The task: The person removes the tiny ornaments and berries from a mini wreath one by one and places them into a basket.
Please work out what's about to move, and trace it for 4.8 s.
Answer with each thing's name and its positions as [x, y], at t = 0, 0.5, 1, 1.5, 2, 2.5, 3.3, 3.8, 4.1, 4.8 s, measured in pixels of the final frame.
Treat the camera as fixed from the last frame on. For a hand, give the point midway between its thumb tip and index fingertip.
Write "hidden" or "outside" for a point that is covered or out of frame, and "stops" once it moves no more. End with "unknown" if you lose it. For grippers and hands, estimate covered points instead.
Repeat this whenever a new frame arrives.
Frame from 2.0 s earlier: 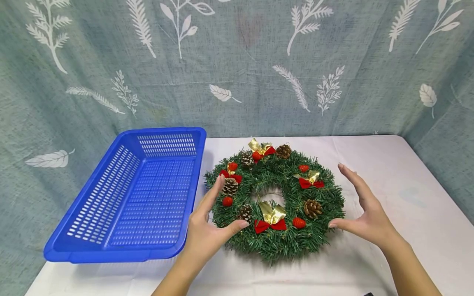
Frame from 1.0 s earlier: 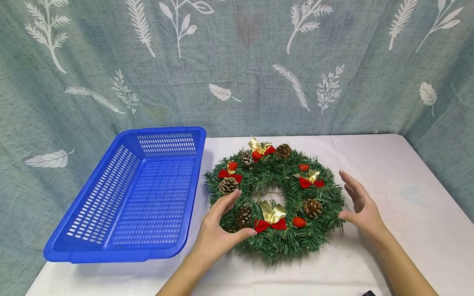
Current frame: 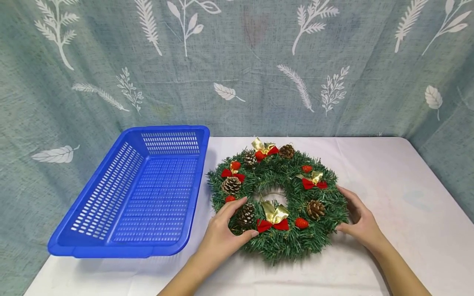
white-tipped brown pine cone: [246, 215] [246, 215] [245, 214] [245, 213] [240, 210] [228, 205] [209, 197] [192, 189] [186, 187] [168, 185]
left hand: [243, 214] [242, 214] [241, 214] [241, 212] [235, 210] [224, 205] [205, 197] [188, 190] [181, 187] [162, 184]

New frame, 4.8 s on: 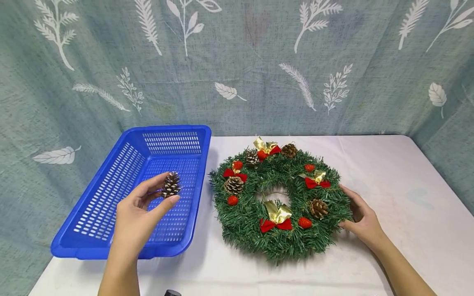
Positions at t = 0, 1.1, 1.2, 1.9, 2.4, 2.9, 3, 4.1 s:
white-tipped brown pine cone: [171, 185] [167, 192] [167, 193] [173, 201] [178, 204] [183, 217] stops
left hand: [165, 184] [161, 190] [162, 191] [169, 199] [174, 204] [174, 208] [174, 207] [170, 195]

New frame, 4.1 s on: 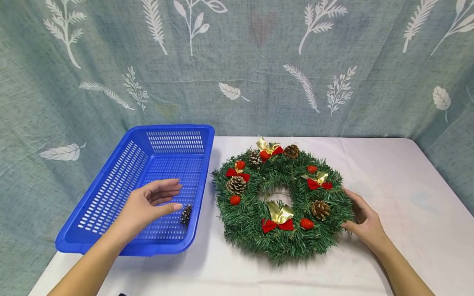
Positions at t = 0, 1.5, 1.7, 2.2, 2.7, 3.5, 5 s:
left hand: [173, 193] [197, 187] [203, 189] [218, 198] [230, 200] stops

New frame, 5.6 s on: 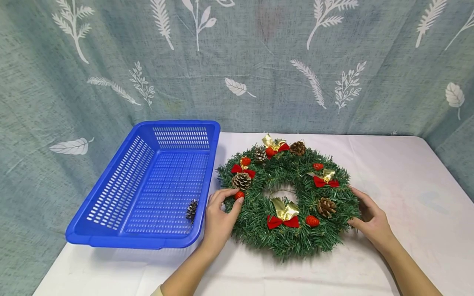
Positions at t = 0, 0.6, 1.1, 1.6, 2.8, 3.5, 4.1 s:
small red berry ornament: [239, 195] [241, 194] [241, 195] [240, 195] [243, 205] [233, 204] [197, 201]
left hand: [233, 194] [233, 194] [234, 195] [234, 195] [239, 206] [227, 204] [192, 201]

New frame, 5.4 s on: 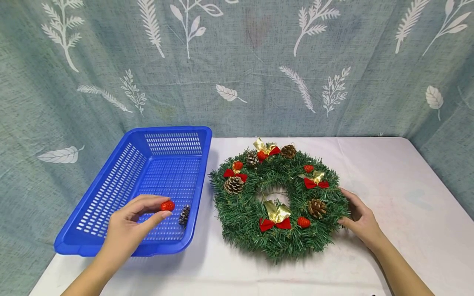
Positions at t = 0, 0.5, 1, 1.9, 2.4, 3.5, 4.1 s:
small red berry ornament: [167, 206] [169, 197] [169, 191] [162, 173] [167, 152] [172, 158] [183, 164]
left hand: [161, 207] [161, 197] [162, 192] [157, 173] [161, 152] [164, 157] [176, 163]

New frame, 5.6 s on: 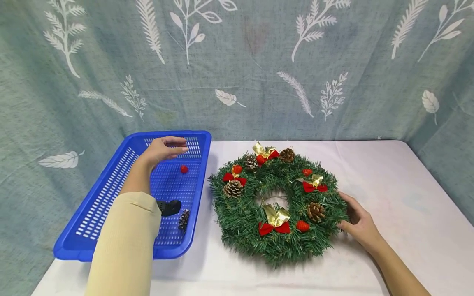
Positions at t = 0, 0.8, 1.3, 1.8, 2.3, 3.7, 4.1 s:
left hand: [179, 146] [202, 113] [218, 108] [231, 110] [241, 117] [269, 139] [277, 154]

